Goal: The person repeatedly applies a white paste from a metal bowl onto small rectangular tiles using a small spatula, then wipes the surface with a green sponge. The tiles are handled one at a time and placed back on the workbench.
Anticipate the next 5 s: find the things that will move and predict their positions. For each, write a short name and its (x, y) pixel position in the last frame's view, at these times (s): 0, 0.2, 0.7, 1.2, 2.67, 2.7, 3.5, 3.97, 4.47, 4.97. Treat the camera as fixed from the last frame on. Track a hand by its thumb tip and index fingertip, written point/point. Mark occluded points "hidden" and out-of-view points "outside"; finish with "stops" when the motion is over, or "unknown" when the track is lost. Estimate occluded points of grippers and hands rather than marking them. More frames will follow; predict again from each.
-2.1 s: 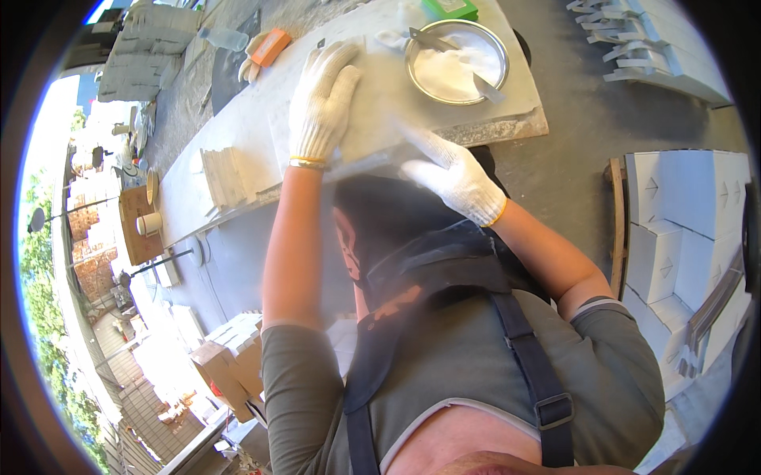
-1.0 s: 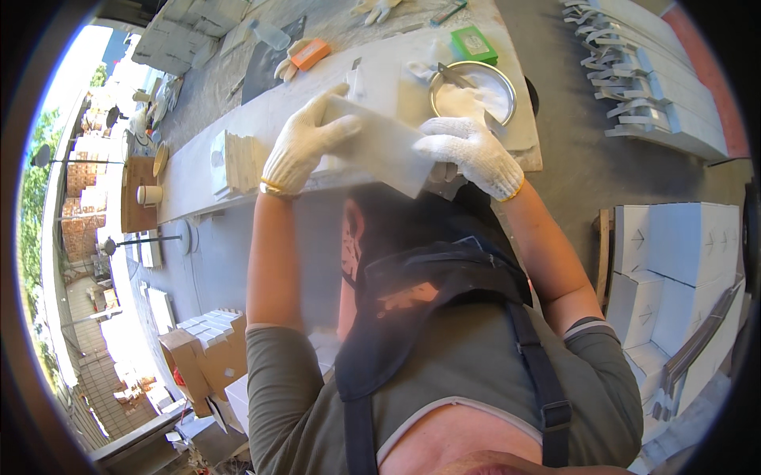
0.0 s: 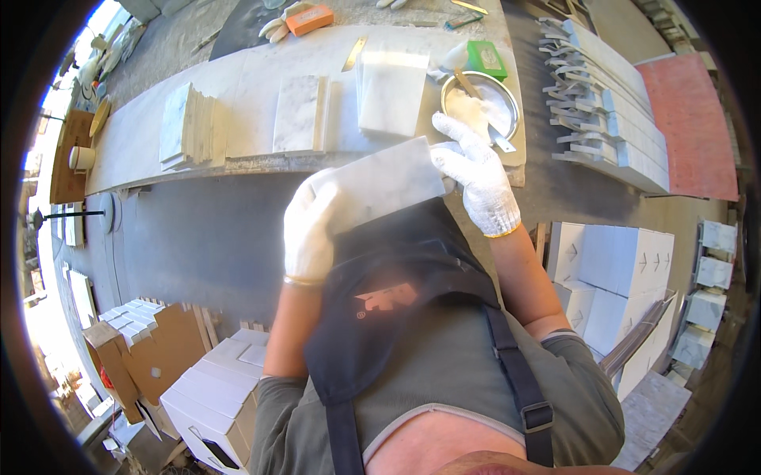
white marble tile: (380, 182) (381, 148) (400, 124) (398, 126) (398, 140) stops
green sponge block: (485, 61) (485, 61) (485, 61) (477, 53) (455, 150) (449, 148) (441, 145) (444, 147) (452, 156) (452, 165)
left hand: (331, 187)/(334, 171) (336, 143)/(332, 128) (403, 158)/(397, 88) (402, 162)/(399, 92) (376, 166)/(415, 103) stops
right hand: (438, 156)/(435, 124) (439, 139)/(446, 107) (441, 119)/(449, 92) (469, 63)/(483, 46) (441, 188)/(480, 140) (440, 187)/(478, 138) (436, 185)/(477, 136) (433, 180)/(475, 133) (435, 182)/(470, 134) (440, 185)/(476, 140)

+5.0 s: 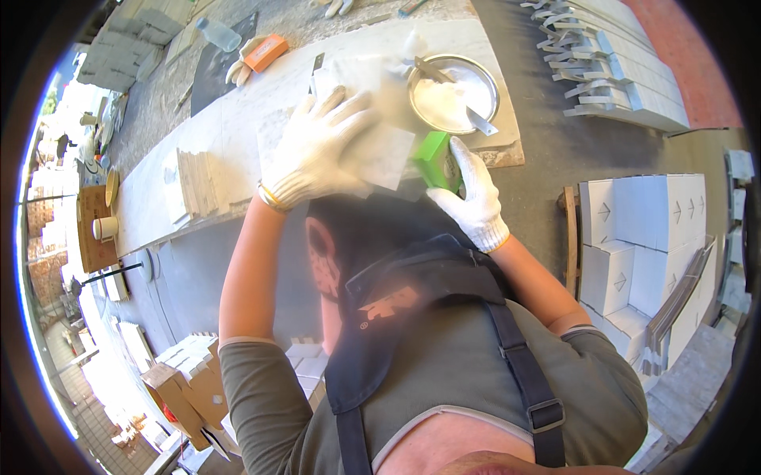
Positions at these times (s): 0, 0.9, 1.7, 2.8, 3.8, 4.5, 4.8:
white marble tile: (371, 151) (368, 154) (376, 178) (381, 220) (391, 242) (391, 246) (383, 242)
green sponge block: (436, 162) (462, 34) stops
left hand: (355, 182)/(372, 112) (368, 171)/(368, 120) (382, 205)/(372, 139) (383, 235)/(378, 213) (383, 235)/(388, 218) (384, 242)/(388, 215) (377, 236)/(381, 210)
right hand: (428, 186)/(452, 131) (458, 34)/(473, 13) (417, 99)/(426, 55) (379, 206)/(369, 156) (430, 159)/(412, 146) (422, 223)/(392, 184) (435, 229)/(402, 183)

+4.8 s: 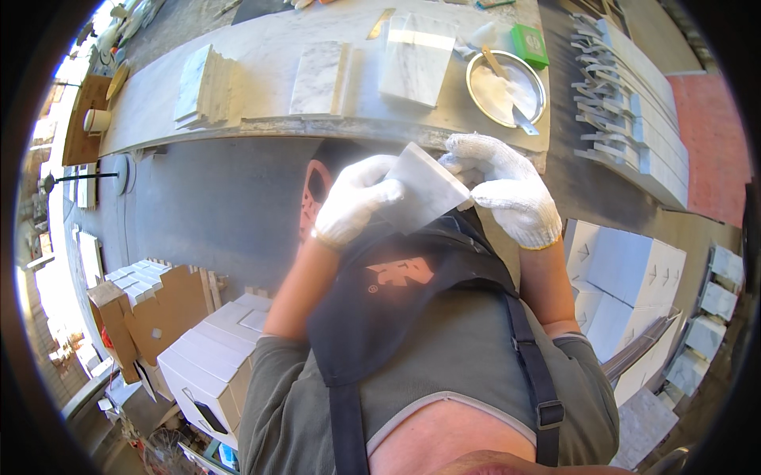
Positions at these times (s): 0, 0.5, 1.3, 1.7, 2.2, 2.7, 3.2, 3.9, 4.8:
white marble tile: (416, 192) (438, 173) (428, 128) (400, 107) (321, 74) (322, 72) (327, 70) (323, 75) (323, 75)
white marble tile: (415, 67) (415, 67) (415, 67) (415, 67) (415, 67) (415, 67) (415, 67) (415, 67) (437, 145)
left hand: (404, 187)/(411, 166) (404, 157)/(425, 147) (392, 118)/(409, 104) (357, 104)/(378, 87) (290, 65)/(297, 62) (350, 79)/(307, 48) (352, 72)/(332, 44) (387, 110)/(380, 83) (399, 160)/(393, 130)
right hand: (476, 193)/(449, 143) (472, 149)/(454, 133) (461, 155)/(447, 135) (450, 183)/(443, 150) (464, 173)/(454, 152) (461, 164)/(450, 144) (475, 163)/(467, 146) (448, 98)/(438, 84) (477, 135)/(462, 134)

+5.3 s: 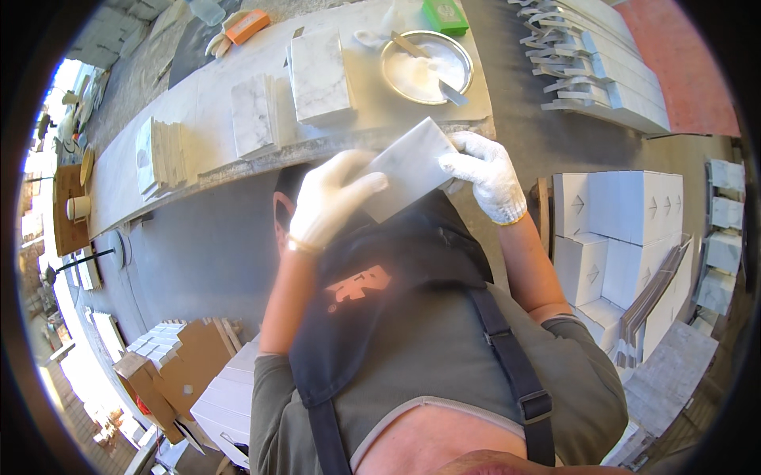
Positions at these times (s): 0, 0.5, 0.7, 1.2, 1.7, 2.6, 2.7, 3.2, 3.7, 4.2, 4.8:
white marble tile: (404, 170) (420, 165) (419, 157) (417, 140) stops
small flat metal spatula: (452, 94) (452, 94) (452, 94) (454, 81) (454, 69) (448, 76) (448, 77) (448, 76) (448, 75) (449, 72) (454, 81)
left hand: (380, 179)/(376, 160) (418, 152)/(408, 142) (412, 139)/(404, 136) (413, 120)/(405, 123) stops
right hand: (443, 160)/(431, 150) (460, 153)/(446, 143) (480, 111)/(472, 104) (463, 86)/(462, 78) (472, 68)/(471, 63) (472, 75)/(466, 70) (472, 76)/(465, 70) (470, 77)/(465, 69) (469, 75)/(462, 69) (472, 75)/(468, 64) (479, 82)/(473, 74)

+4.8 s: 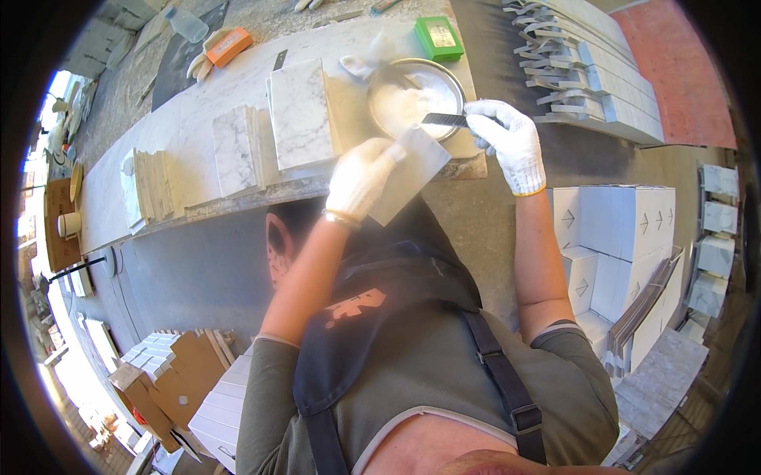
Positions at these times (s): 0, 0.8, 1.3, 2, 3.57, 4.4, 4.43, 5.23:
small translucent glue bottle: (379, 47) (391, 38) (424, 55) (471, 142) (468, 139) (385, 46) stops
left hand: (400, 152)/(394, 154) (401, 151)/(396, 155) (403, 151)/(394, 153) (402, 160)/(398, 162) (405, 161)/(398, 158) (399, 138)/(415, 148) (399, 137)/(414, 147) (399, 153)/(390, 148)
right hand: (472, 118)/(467, 108) (402, 50)/(400, 29) (425, 72)/(421, 52) (467, 153)/(459, 129) (470, 150)/(459, 129) (399, 51)/(389, 38) (399, 51)/(388, 39) (465, 106)/(462, 97)

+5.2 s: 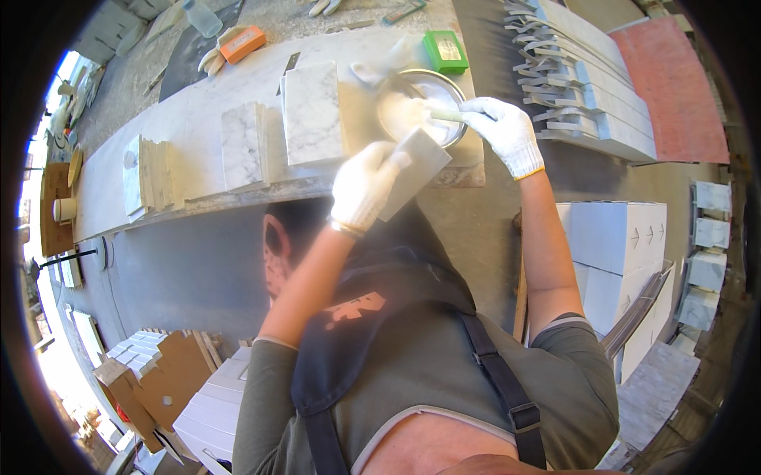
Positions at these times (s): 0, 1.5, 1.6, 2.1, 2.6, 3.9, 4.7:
small translucent glue bottle: (397, 57) (397, 57) (397, 57) (397, 57) (400, 52) (466, 131) (465, 129)
right hand: (467, 117)/(464, 109) (466, 118)/(459, 108) (466, 115)/(459, 105) (462, 110)/(458, 100) (415, 56)/(421, 42) (466, 142)/(460, 123) (466, 140)/(459, 119)

